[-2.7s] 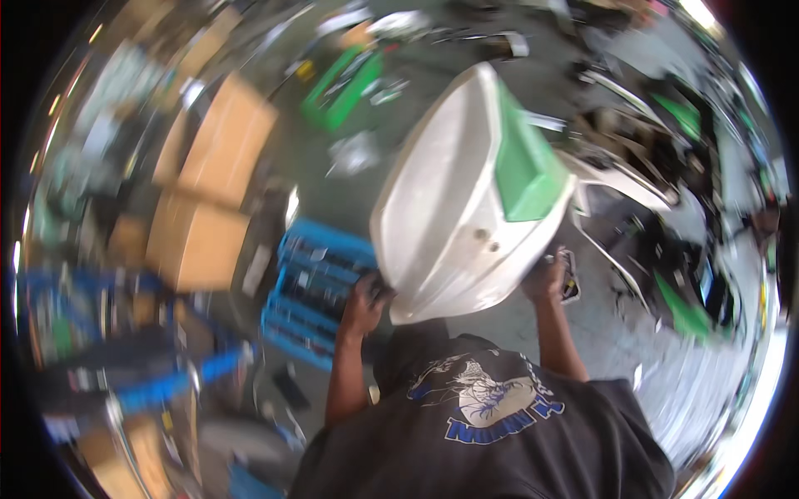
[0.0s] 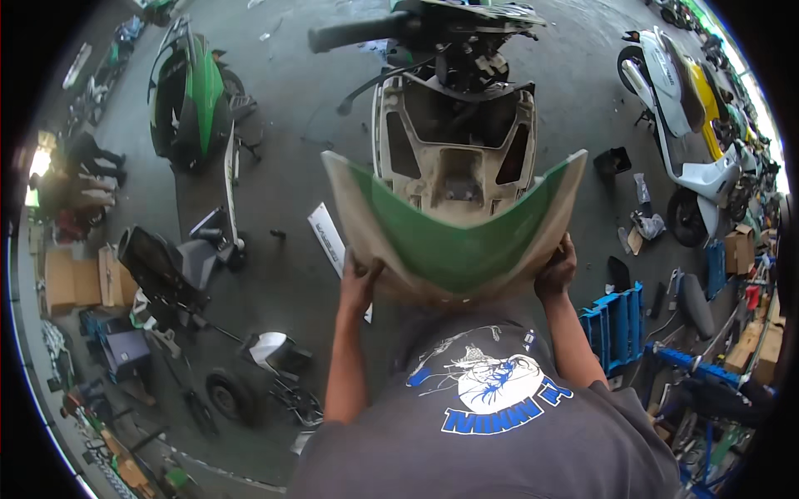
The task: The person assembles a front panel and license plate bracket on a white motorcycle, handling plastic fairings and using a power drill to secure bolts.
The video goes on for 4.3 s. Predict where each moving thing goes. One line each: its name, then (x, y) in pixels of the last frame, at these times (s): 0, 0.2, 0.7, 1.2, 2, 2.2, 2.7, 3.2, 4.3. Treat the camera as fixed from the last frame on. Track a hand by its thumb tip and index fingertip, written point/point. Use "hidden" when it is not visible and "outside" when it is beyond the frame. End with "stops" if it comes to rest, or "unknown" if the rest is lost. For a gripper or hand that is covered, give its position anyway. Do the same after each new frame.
white and green front fairing: (454, 249) (462, 209) (446, 172) (447, 169) (460, 166) (451, 165) (453, 172) (451, 172) (484, 163)
left hand: (377, 262)/(361, 249) (403, 206)/(378, 204) (391, 161)/(362, 169) (389, 161)/(370, 169) (457, 137)/(442, 109) (478, 133)/(468, 103) (486, 145)/(471, 108) (482, 136)/(468, 102) (488, 131)/(475, 96)
right hand: (562, 235)/(551, 224) (547, 210)/(539, 210) (510, 180)/(513, 174) (516, 183)/(519, 177) (515, 182)/(523, 176) (513, 184)/(522, 180) (510, 239)/(504, 240) (461, 268)/(444, 248) (449, 331)/(427, 331)

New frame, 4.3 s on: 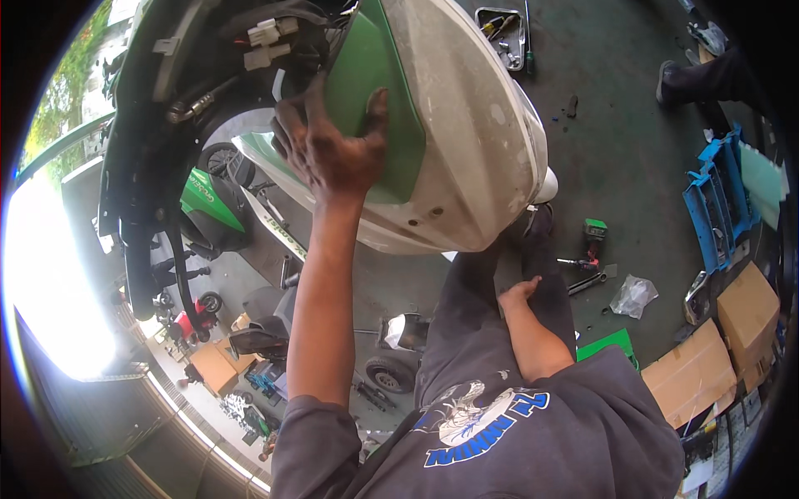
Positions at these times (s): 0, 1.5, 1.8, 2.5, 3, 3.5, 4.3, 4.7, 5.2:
white and green front fairing: (418, 143) (385, 143) (385, 142) (366, 160) (424, 139) (409, 141) (416, 127) (429, 116) (413, 147)
left hand: (388, 97)/(328, 72) (398, 220)/(369, 218) (423, 247)/(392, 244) (407, 186)/(350, 150) (372, 105)/(304, 90) (356, 98)/(291, 96) (369, 101)/(308, 95) (379, 106)/(319, 94) (402, 77)/(326, 63)
right hand: (538, 274)/(520, 276) (339, 77)/(352, 45) (333, 85)/(345, 51) (350, 105)/(340, 62) (548, 235)/(544, 234) (513, 270)/(508, 278) (498, 185)/(520, 172) (443, 133)/(470, 104) (458, 78)/(502, 49)

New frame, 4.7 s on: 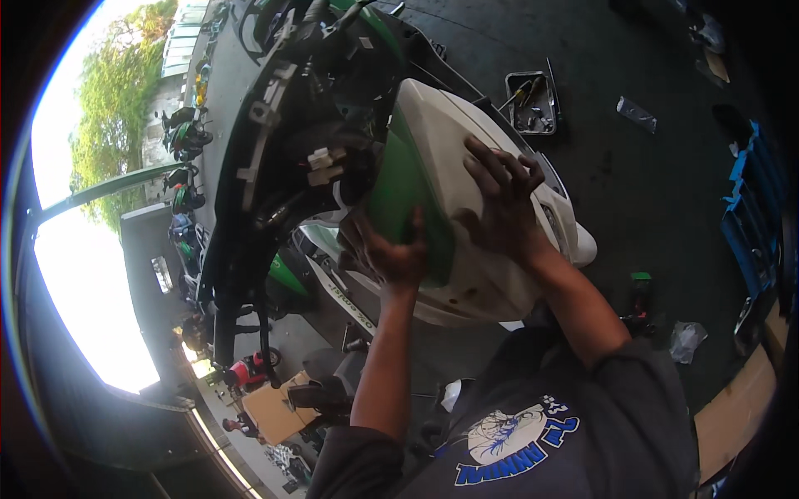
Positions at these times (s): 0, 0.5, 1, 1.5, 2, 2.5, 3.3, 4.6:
white and green front fairing: (456, 212) (452, 233) (418, 245) stops
dirty yellow rag: (361, 135) (361, 135) (361, 135) (371, 124) (346, 293) (373, 363) (487, 263) (499, 320)
left hand: (414, 208)/(364, 199) (428, 183)/(367, 173) (379, 251)/(335, 234) (394, 132)/(387, 126) (378, 291)/(382, 274) (405, 347)/(408, 323) (386, 213)/(353, 189) (359, 231)/(344, 201)
right hand: (465, 229)/(482, 204) (472, 180)/(502, 149) (687, 279)/(694, 262) (625, 434)/(637, 424) (414, 321)/(426, 302) (380, 382)/(366, 363) (490, 254)/(485, 231) (484, 324)/(483, 306)

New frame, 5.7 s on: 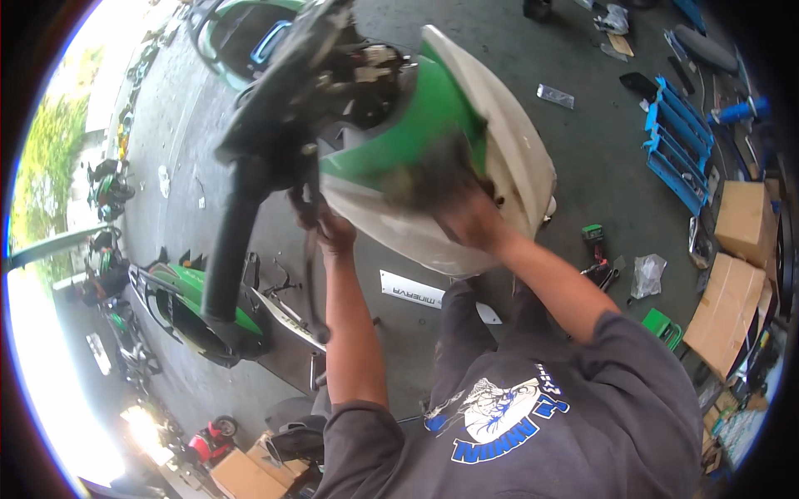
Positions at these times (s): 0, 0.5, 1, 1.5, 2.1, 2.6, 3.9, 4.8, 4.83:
dirty yellow rag: (431, 178) (432, 222) (433, 253) (483, 228) (289, 160) (553, 243) (527, 213) (482, 98) (498, 109)
left hand: (322, 187)/(313, 165) (353, 276)/(352, 268) (350, 345)/(343, 346) (348, 285)/(341, 278) (279, 198)/(312, 184) (279, 197)/(307, 183) (308, 198)/(329, 174) (415, 157)/(386, 133) (412, 156)/(383, 134)
right hand: (446, 208)/(425, 190) (344, 216)/(340, 203) (432, 280)/(417, 267) (487, 244)/(483, 228) (431, 240)/(429, 232) (536, 258)/(537, 247) (511, 240)/(520, 216) (478, 107)/(485, 90) (489, 108)/(499, 96)

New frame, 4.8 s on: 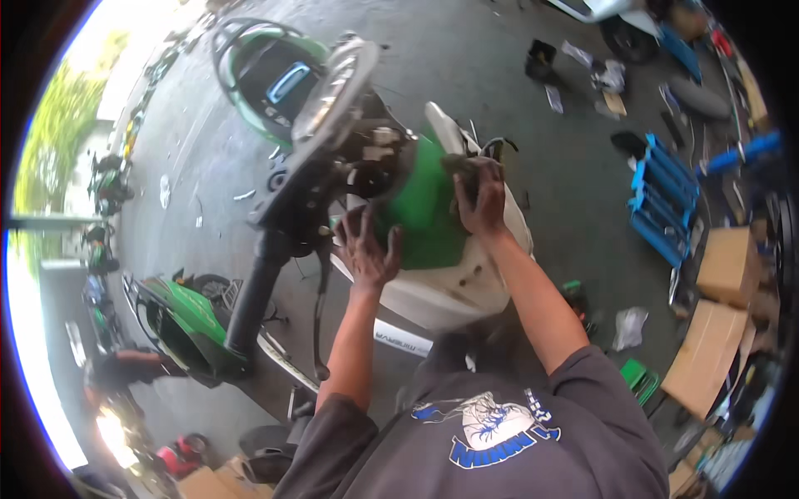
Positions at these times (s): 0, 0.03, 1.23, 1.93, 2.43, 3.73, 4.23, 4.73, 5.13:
dirty yellow rag: (468, 172) (482, 182) (588, 394) (606, 202) (436, 153) hidden hidden hidden hidden
left hand: (401, 228)/(377, 202) (399, 226)/(374, 202) (360, 211)/(339, 191) (608, 201)/(603, 198) (469, 165)/(437, 143) (609, 157)/(605, 159) (682, 227)/(678, 222) (673, 254)/(671, 242) (676, 257)/(668, 242)
right hand: (463, 181)/(471, 164) (474, 181)/(484, 168) (605, 390)/(604, 389) (678, 235)/(660, 225) (656, 304)/(655, 310) (578, 306)/(576, 306) (676, 344)/(672, 345) (691, 289)/(687, 289) (692, 276)/(688, 276)

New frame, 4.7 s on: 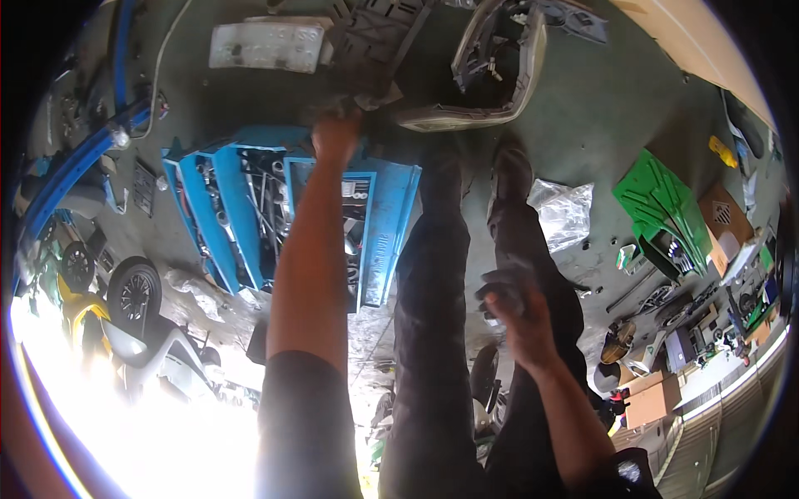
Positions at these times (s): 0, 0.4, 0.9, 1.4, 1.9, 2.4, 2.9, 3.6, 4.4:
black plastic license plate bracket: (375, 44) (374, 40) (388, 33) (484, 207) (491, 232) (494, 232) (489, 179) (507, 170) (502, 179)
white embossed license plate: (265, 47) (265, 47) (265, 47) (265, 47) (265, 47) (265, 47) (265, 47) (270, 44) (285, 93)
left hand: (362, 113)/(331, 113) (357, 66)/(332, 91) (375, 67)/(355, 76) (457, 245)/(407, 210) (468, 260)/(443, 230) (456, 253)/(418, 213) (346, 61)/(337, 67) (300, 48)/(290, 67) (306, 119)/(310, 112)
right hand: (491, 295)/(491, 280) (451, 312)/(452, 291) (471, 287)/(472, 269) (585, 184)/(579, 128) (558, 233)/(554, 191) (556, 231)/(558, 199) (543, 198)/(554, 173) (557, 182)/(571, 160) (544, 191)/(555, 173)

